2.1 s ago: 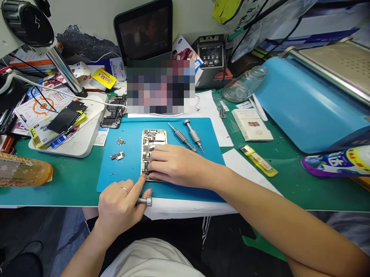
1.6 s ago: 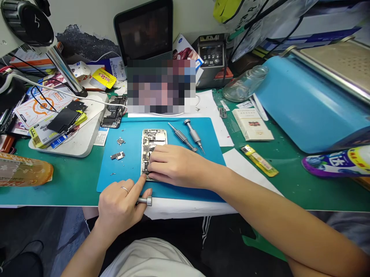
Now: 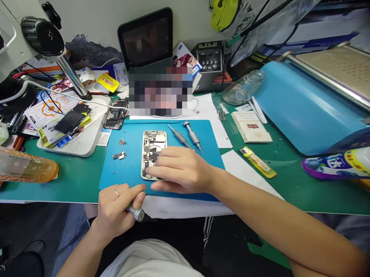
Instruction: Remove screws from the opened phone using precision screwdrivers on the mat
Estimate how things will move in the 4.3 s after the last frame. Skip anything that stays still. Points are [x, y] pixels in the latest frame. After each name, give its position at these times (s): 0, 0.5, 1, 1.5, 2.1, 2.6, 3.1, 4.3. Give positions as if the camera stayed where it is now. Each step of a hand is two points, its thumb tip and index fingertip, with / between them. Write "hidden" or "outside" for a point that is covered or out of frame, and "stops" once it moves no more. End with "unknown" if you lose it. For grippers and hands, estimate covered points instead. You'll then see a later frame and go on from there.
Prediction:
silver-gray precision screwdriver: [133, 211] [149, 201] [164, 190] [166, 174] [172, 150] [162, 162] [174, 155] [174, 135]
left hand: [139, 192]/[146, 190] [161, 192]/[160, 199] [159, 203]/[164, 206] [149, 201]/[151, 223] outside/[171, 269] unknown
right hand: [149, 189]/[148, 176] [152, 189]/[149, 185] [161, 208]/[153, 178] [167, 174]/[161, 165] [167, 151]/[167, 122] [162, 162]/[165, 145] [168, 154]/[159, 145] [177, 132]/[175, 129]

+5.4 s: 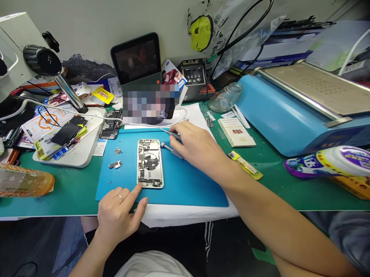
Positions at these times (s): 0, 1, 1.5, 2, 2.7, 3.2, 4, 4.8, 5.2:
dark gray precision screwdriver: [176, 136] [147, 192] [149, 183] [149, 180] [171, 153] [159, 159] [154, 162] stops
left hand: [142, 196]/[141, 185] [134, 197]/[139, 192] [124, 198]/[132, 200] [135, 195]/[140, 199] [134, 197]/[138, 203] [140, 194]/[141, 187] [138, 192]/[143, 181] stops
right hand: [172, 136]/[169, 134] [146, 195]/[149, 190] [150, 184]/[147, 181] [145, 198]/[138, 167] [161, 160]/[169, 137] [154, 166]/[152, 149] [149, 171]/[143, 157] [148, 170]/[142, 157] [149, 169]/[145, 154]

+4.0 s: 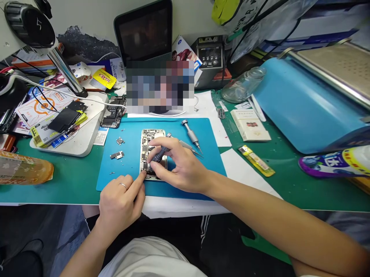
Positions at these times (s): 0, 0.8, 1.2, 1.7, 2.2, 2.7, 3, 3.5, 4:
dark gray precision screwdriver: [160, 154] [159, 153] [160, 153] [161, 152] [166, 155] [168, 156] [169, 157] [164, 164] [163, 166]
left hand: [140, 183]/[145, 173] [141, 183]/[145, 173] [142, 184]/[145, 174] [143, 184]/[144, 173] [142, 184]/[143, 173] [140, 183]/[143, 172] [147, 176]/[145, 168] [144, 177]/[146, 174] [144, 178]/[146, 177]
right hand: [152, 163]/[147, 148] [152, 162]/[146, 148] [153, 160]/[149, 144] [153, 159]/[150, 142] [156, 162]/[157, 145] [158, 162]/[161, 146] [159, 164]/[162, 148] [157, 171]/[156, 156] [156, 172]/[155, 156]

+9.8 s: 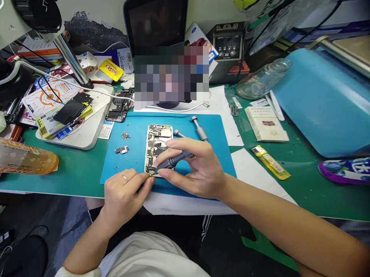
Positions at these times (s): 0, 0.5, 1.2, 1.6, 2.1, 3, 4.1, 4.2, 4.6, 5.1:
dark gray precision screwdriver: [173, 161] [173, 160] [172, 162] [171, 161] [172, 157] [170, 158] [185, 136] [183, 137] [171, 153] [174, 154]
left hand: [149, 176]/[149, 179] [149, 175]/[150, 172] [148, 176]/[150, 177] [148, 176]/[149, 176] [149, 176]/[150, 171] [147, 176]/[150, 174] [147, 186]/[151, 176] [149, 186]/[152, 174] [153, 188]/[152, 171] [153, 188]/[152, 171]
right hand: [160, 172]/[164, 147] [160, 172]/[166, 146] [160, 173]/[163, 148] [158, 174]/[162, 146] [160, 171]/[166, 141] [159, 171]/[165, 141] [172, 146]/[192, 111] [170, 146]/[185, 116] [162, 158]/[167, 139] [165, 159]/[174, 138]

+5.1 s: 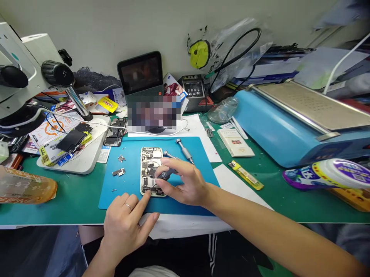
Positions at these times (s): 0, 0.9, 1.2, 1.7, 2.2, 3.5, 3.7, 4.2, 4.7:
dark gray precision screwdriver: [165, 175] [159, 173] [162, 174] [163, 171] [163, 170] [161, 174] [160, 174] [158, 175] [157, 177]
right hand: [159, 180]/[162, 162] [154, 179]/[157, 161] [157, 183]/[158, 165] [159, 181]/[160, 160] [159, 180]/[159, 160] [158, 183]/[162, 162] [157, 183]/[158, 165] [154, 183]/[152, 167] [153, 185]/[150, 168]

